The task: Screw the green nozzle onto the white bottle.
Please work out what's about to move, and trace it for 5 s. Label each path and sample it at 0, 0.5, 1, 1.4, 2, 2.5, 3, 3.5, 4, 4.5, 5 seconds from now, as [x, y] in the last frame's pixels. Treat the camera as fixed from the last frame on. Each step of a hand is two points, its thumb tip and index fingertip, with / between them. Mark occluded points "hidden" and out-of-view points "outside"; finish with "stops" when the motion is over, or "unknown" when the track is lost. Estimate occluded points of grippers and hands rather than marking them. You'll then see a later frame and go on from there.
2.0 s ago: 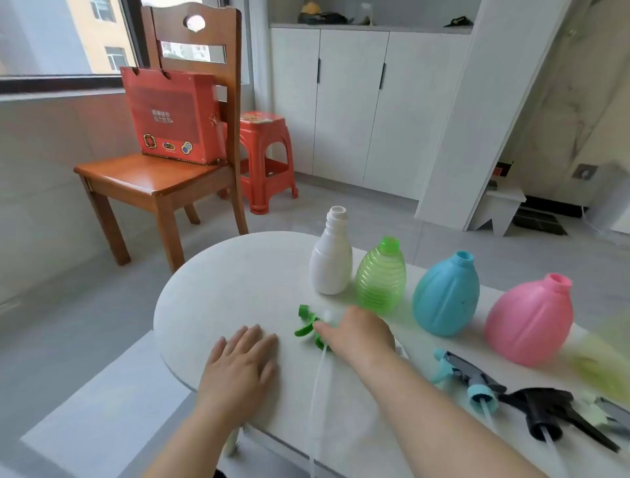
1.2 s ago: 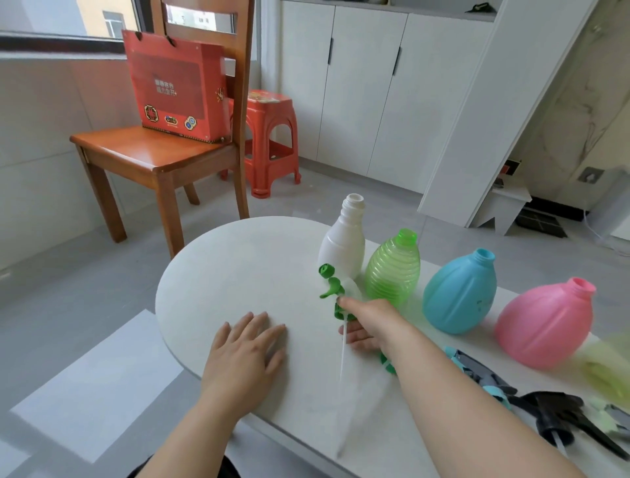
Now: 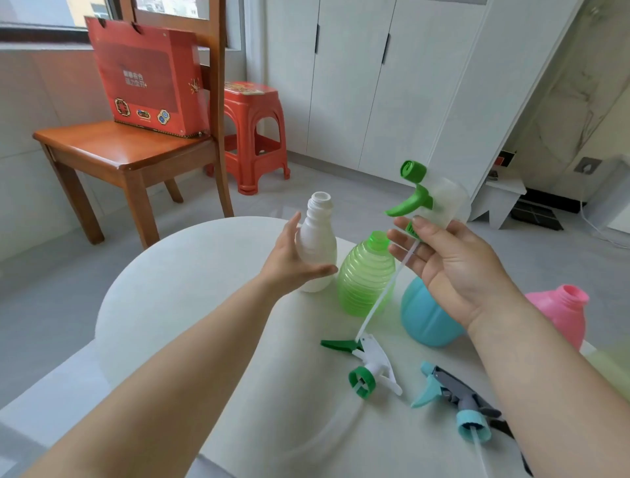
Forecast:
green and translucent spray nozzle: [431, 199] [487, 166] [492, 86] [300, 190] [280, 217] [288, 226] [285, 220] [372, 196] [363, 213] [306, 250] [322, 237]
white plastic bottle: [316, 247] [305, 276] [248, 369] [257, 371] [247, 351] [262, 317] [268, 324] [285, 330] [292, 362] [276, 372] [278, 354]
left hand: [334, 268]/[299, 213] [320, 314]/[303, 258] [260, 428]/[252, 326] [270, 422]/[265, 322] [269, 393]/[250, 309] [285, 357]/[243, 288] [303, 358]/[249, 290] [243, 371]/[284, 313] [261, 431]/[294, 318] [278, 415]/[280, 309] [297, 393]/[289, 321]
right hand: [407, 218]/[411, 215] [466, 173]/[466, 176] [462, 94]/[455, 106] [287, 217]/[287, 211] [259, 267]/[258, 255] [276, 255]/[265, 251] [241, 241]/[258, 246] [314, 211]/[322, 224] [315, 249]/[314, 247] [268, 301]/[269, 297] [270, 256]/[274, 272]

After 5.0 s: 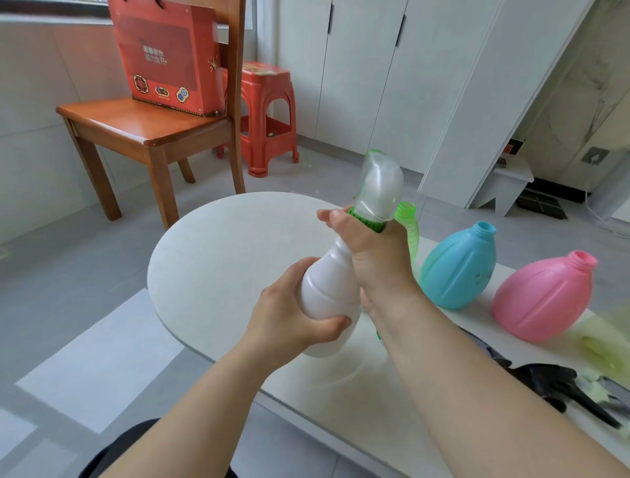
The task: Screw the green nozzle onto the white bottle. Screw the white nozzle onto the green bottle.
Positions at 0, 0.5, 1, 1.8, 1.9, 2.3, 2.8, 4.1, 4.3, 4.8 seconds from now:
green and translucent spray nozzle: [376, 190] [352, 186] [354, 194] [334, 144] [339, 144] [345, 145] stops
white plastic bottle: [329, 296] [324, 292] [324, 295] [325, 220] stops
white spray nozzle with green trigger: [394, 318] [394, 318] [394, 318] [394, 318] [394, 318] [394, 318] [393, 311] [504, 235] [510, 229] [539, 221]
left hand: [347, 325]/[338, 268] [342, 315]/[325, 265] [337, 325]/[325, 267] [334, 227]/[323, 200] [337, 227]/[327, 199] [333, 229]/[302, 195] [320, 327]/[319, 297] [393, 251]/[372, 216] [405, 257]/[372, 210] [407, 262]/[383, 216]
right hand: [323, 211]/[331, 222] [300, 206]/[322, 222] [298, 224]/[313, 238] [385, 303]/[387, 283] [390, 301]/[391, 284] [391, 295]/[396, 283] [377, 308]/[400, 318] [478, 257]/[485, 256] [486, 255]/[494, 252] [513, 250]/[513, 242]

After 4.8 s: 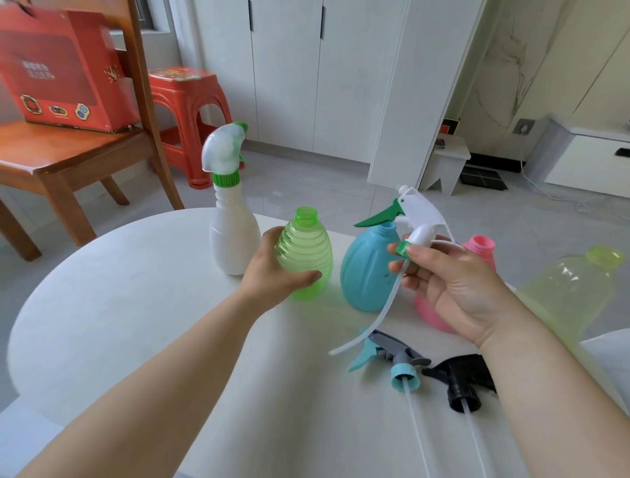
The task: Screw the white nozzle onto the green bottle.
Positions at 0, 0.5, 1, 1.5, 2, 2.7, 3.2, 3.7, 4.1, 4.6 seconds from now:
white spray nozzle with green trigger: [417, 216] [423, 138] [343, 184] [294, 232] [316, 241] [293, 252] [297, 249] [309, 252] [317, 254] [323, 248]
green ribbed bottle: [304, 254] [226, 353] [241, 361] [243, 353] [263, 335] [259, 356] [268, 356] [276, 358] [284, 356] [289, 344]
left hand: [316, 270]/[288, 224] [241, 394]/[232, 300] [261, 406]/[244, 305] [262, 391]/[247, 309] [290, 378]/[246, 296] [273, 392]/[260, 305] [281, 395]/[264, 303] [278, 399]/[261, 298] [302, 403]/[271, 304] [309, 379]/[272, 305]
right hand: [401, 249]/[400, 240] [397, 169]/[384, 169] [294, 232]/[300, 216] [260, 295]/[250, 265] [254, 295]/[274, 275] [244, 324]/[236, 300] [250, 320]/[243, 298] [254, 322]/[261, 299] [263, 325]/[266, 303] [268, 312]/[277, 284]

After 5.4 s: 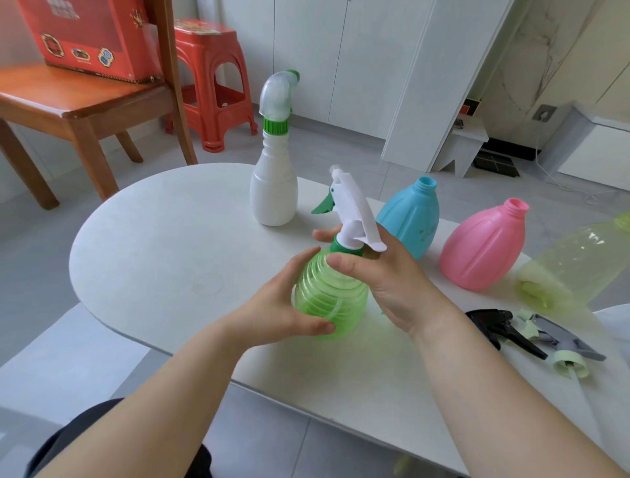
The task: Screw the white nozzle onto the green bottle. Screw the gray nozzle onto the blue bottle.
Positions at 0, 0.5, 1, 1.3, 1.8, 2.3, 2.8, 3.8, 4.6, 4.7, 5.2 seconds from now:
white spray nozzle with green trigger: [351, 209] [351, 204] [338, 198] [342, 200] [347, 197] [359, 202] [376, 137] [350, 141] stops
green ribbed bottle: [332, 294] [329, 275] [322, 272] [322, 272] [331, 284] [330, 281] [346, 213] [330, 206] stops
gray and teal spray nozzle: [418, 301] [418, 301] [418, 301] [418, 301] [418, 301] [418, 301] [418, 301] [418, 301] [418, 301] [415, 300] [416, 278]
left hand: [336, 329]/[332, 249] [347, 306]/[311, 245] [346, 301]/[300, 243] [345, 302]/[301, 247] [349, 327]/[326, 256] [361, 322]/[326, 256] [323, 306]/[300, 249] [316, 291]/[300, 257] [319, 306]/[310, 276] [318, 306]/[309, 277] [316, 304]/[308, 281]
right hand: [324, 259]/[321, 232] [326, 243]/[323, 227] [311, 235]/[313, 222] [308, 231]/[328, 227] [306, 229]/[318, 240] [318, 215]/[334, 237] [345, 166]/[354, 162] [327, 165]/[337, 159] [435, 305]/[448, 314] [422, 311]/[447, 327] [415, 300]/[421, 309]

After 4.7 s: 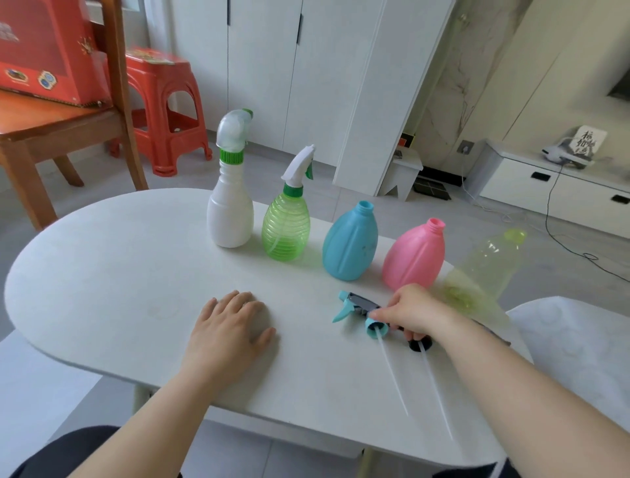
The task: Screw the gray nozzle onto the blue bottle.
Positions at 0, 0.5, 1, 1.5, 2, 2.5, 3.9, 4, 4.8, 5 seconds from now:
gray and teal spray nozzle: [362, 309] [363, 289] [435, 262] [434, 271] [453, 239] [455, 160] [341, 229] [341, 231] [367, 209] [371, 222]
blue plastic bottle: [349, 242] [349, 242] [349, 242] [357, 242] [309, 282] [304, 302] [309, 294] [309, 297] [318, 293] [307, 277]
left hand: [275, 320]/[266, 294] [273, 318]/[265, 297] [346, 268]/[328, 234] [369, 263]/[337, 217] [316, 318]/[294, 251] [309, 341]/[295, 266] [325, 331]/[294, 262] [327, 334]/[291, 264] [307, 328]/[318, 282] [322, 323]/[286, 263]
right hand: [367, 316]/[388, 329] [361, 307]/[366, 315] [421, 277]/[427, 279] [416, 285]/[418, 293] [442, 266]/[433, 257] [427, 178]/[427, 177] [312, 254]/[310, 249] [300, 258]/[308, 252] [344, 228]/[332, 226] [323, 231]/[330, 230]

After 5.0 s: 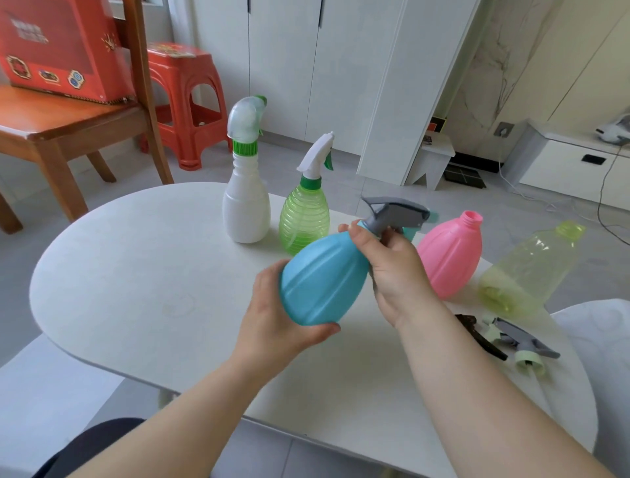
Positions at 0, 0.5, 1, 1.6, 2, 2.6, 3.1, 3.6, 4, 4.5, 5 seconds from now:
gray and teal spray nozzle: [396, 216] [363, 211] [352, 215] [350, 230] [358, 234] [366, 231] [375, 236] [376, 234] [401, 205] [389, 171] [389, 170]
blue plastic bottle: [324, 278] [316, 281] [313, 294] [328, 312] [329, 313] [335, 314] [347, 318] [347, 316] [367, 285] [364, 235] [365, 234]
left hand: [340, 328]/[301, 263] [340, 321]/[301, 253] [340, 321]/[306, 253] [341, 342]/[327, 265] [337, 348]/[332, 269] [356, 351]/[333, 278] [356, 357]/[340, 286] [360, 356]/[343, 288] [348, 327]/[313, 263] [324, 318]/[309, 280] [324, 319]/[309, 279]
right hand: [342, 228]/[349, 226] [317, 235]/[320, 226] [308, 244]/[308, 229] [300, 254]/[317, 262] [306, 274]/[306, 272] [316, 246]/[332, 259] [333, 262]/[347, 276] [333, 247]/[343, 260] [372, 229]/[380, 220] [371, 186]/[376, 182] [365, 189]/[377, 182]

